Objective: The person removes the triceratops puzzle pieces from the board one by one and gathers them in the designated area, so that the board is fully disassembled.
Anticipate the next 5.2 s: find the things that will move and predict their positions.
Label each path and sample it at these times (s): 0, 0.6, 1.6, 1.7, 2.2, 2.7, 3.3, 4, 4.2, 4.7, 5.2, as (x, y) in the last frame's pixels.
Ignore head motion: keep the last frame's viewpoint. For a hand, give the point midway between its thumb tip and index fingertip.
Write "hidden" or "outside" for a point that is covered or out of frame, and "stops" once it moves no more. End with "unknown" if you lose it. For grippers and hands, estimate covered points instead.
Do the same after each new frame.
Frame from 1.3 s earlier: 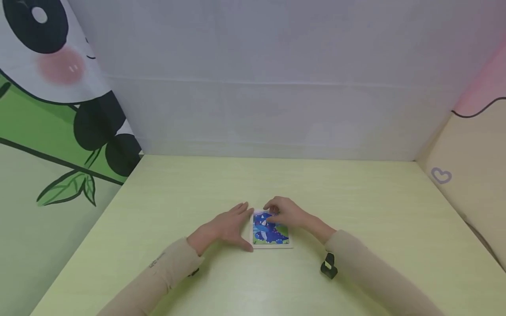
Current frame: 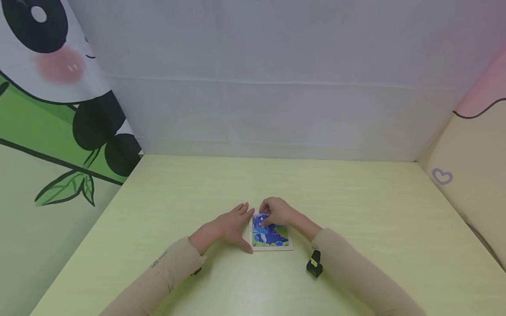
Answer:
blue and lilac corner puzzle piece: (258, 219) (258, 218) (259, 218) (261, 217) (283, 207) (303, 210) (309, 212) (309, 213) (312, 204) stops
right hand: (254, 218) (254, 219) (255, 217) (256, 216) (279, 206) (298, 209) (305, 213) (304, 212) (302, 209) (280, 208) (267, 210)

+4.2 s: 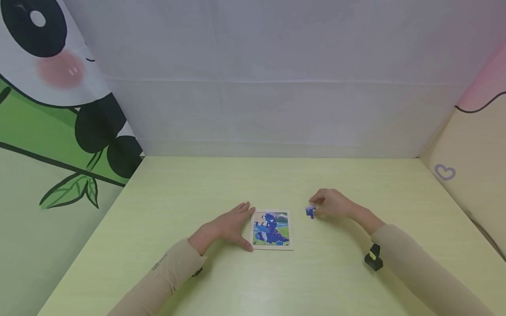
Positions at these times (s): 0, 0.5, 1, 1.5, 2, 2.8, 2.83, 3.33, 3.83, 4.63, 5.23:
blue dinosaur frill puzzle piece: (270, 218) (270, 218) (270, 218) (272, 213) (272, 213) (272, 212) (272, 212) (272, 212) (272, 211) (306, 202) (327, 202)
right hand: (304, 208) (282, 206) (269, 209) (269, 212) (268, 212) (267, 211) (267, 212) (268, 211) (269, 211) (301, 202) (323, 203)

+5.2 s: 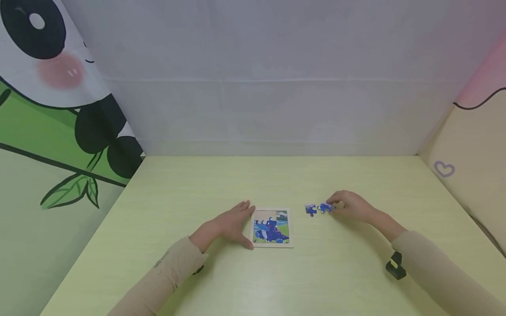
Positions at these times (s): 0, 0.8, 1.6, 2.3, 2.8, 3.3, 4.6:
right hand: (321, 207) (323, 204) (314, 204) (280, 212) (276, 214) stops

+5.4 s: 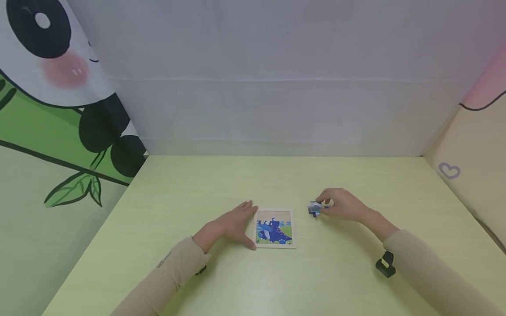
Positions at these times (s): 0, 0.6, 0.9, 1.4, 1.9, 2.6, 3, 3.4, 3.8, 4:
mountain and sky corner puzzle piece: (315, 206) (343, 210) stops
right hand: (310, 206) (339, 209) (340, 210) (340, 211) (338, 209) (282, 212) (260, 221) (258, 225) stops

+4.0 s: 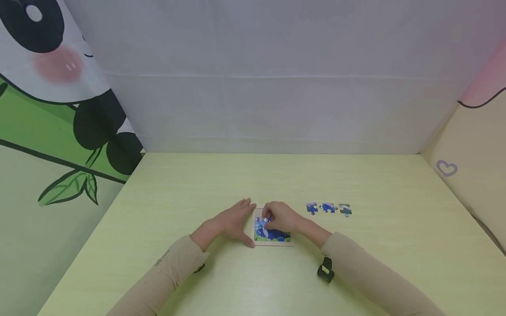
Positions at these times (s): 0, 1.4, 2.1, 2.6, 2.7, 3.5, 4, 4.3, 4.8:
light blue edge puzzle piece: (260, 223) (263, 221) (303, 223) (314, 226) stops
right hand: (257, 223) (257, 221) (297, 223) (309, 225) (309, 225) (309, 225) (301, 221) (280, 220) (263, 225)

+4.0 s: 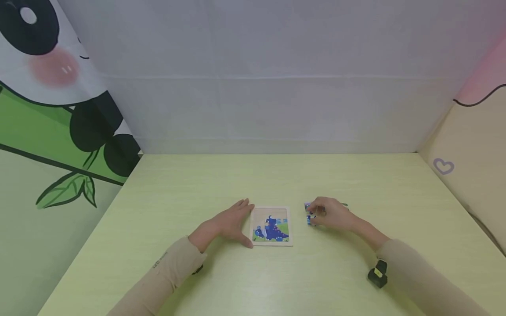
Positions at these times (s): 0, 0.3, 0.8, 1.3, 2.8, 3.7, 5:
dark blue dinosaur body puzzle piece: (270, 224) (270, 224) (270, 224) (271, 223) (288, 217) (330, 222) (331, 222)
right hand: (300, 217) (279, 217) (262, 223) (263, 223) (281, 216) (323, 220) (322, 218)

